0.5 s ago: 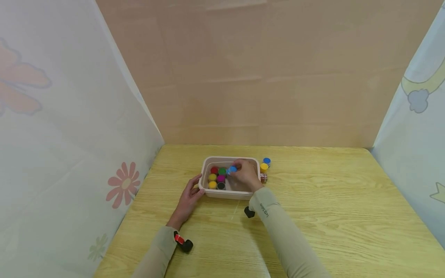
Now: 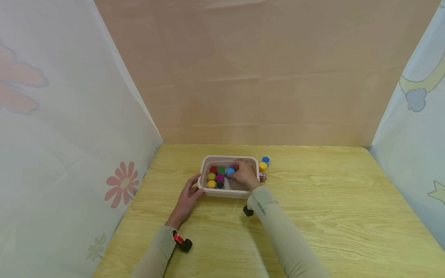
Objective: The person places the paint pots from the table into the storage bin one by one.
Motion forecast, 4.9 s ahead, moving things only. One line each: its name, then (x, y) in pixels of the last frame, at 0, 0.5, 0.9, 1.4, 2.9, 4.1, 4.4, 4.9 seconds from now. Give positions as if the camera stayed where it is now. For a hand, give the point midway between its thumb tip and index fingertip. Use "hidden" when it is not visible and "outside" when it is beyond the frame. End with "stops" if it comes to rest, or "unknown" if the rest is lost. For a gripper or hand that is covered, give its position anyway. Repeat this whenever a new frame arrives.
brown paint pot: (263, 177) (263, 177) (263, 177) (263, 177) (263, 177) (271, 166) (268, 162) (255, 162)
right hand: (232, 172) (233, 170) (240, 159) (267, 161) (267, 176) (277, 164) (273, 161) (261, 161)

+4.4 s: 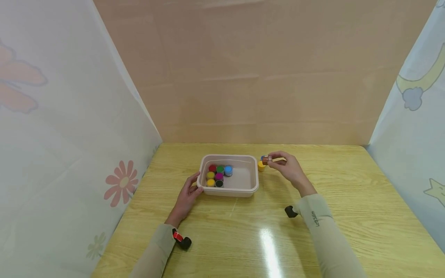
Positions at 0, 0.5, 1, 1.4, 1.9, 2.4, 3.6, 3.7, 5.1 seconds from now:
brown paint pot: (267, 161) (254, 160) (243, 162) (233, 165) (226, 170) (227, 174) (227, 177) stops
right hand: (272, 159) (260, 160) (248, 162) (238, 165) (229, 169) (229, 172) (230, 177) (230, 177) (263, 156)

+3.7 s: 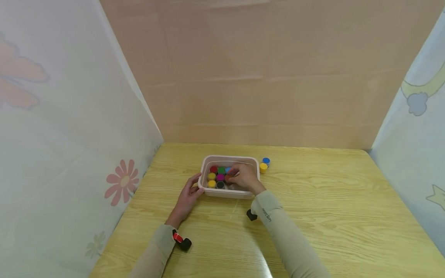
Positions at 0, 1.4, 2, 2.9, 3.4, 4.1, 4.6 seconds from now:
yellow paint pot: (264, 168) (264, 168) (263, 168) (268, 171) (269, 172) (271, 166) (270, 159)
right hand: (231, 178) (265, 158) (267, 168) (271, 171) (271, 171) (274, 165) (272, 157)

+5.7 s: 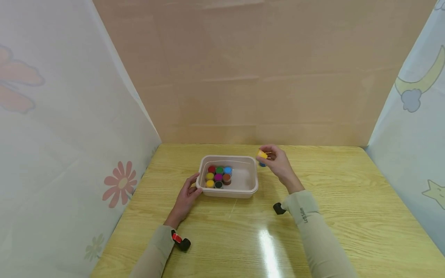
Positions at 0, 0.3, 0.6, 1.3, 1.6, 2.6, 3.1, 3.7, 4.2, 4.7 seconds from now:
yellow paint pot: (261, 156) (257, 156) (252, 158) (242, 164) (234, 171) (228, 181) (228, 182) stops
right hand: (262, 154) (260, 155) (255, 156) (244, 165) (236, 171) (229, 183) (230, 185) (230, 187) (230, 186) (250, 157)

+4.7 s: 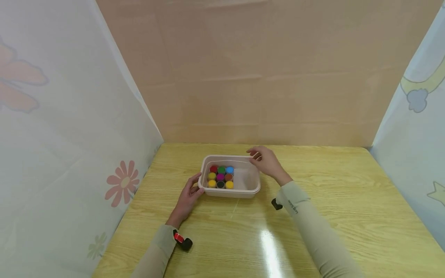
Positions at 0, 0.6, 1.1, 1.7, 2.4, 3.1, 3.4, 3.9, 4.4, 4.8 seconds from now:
dark blue paint pot: (266, 161) (266, 161) (266, 162) (266, 157) (260, 152) (248, 156) (245, 160) (240, 164) (240, 167) (240, 169)
right hand: (252, 157) (269, 155) (268, 161) (269, 155) (262, 150) (250, 155) (247, 158) (242, 163) (241, 167) (241, 169)

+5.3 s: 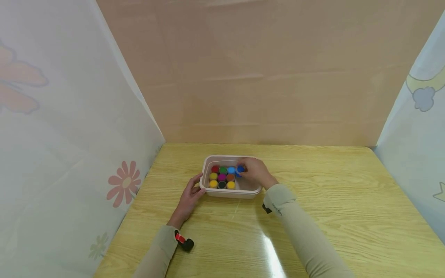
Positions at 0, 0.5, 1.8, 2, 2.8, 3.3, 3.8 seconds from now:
right hand: (241, 172) (241, 175) (242, 171) (244, 169) (260, 172) stops

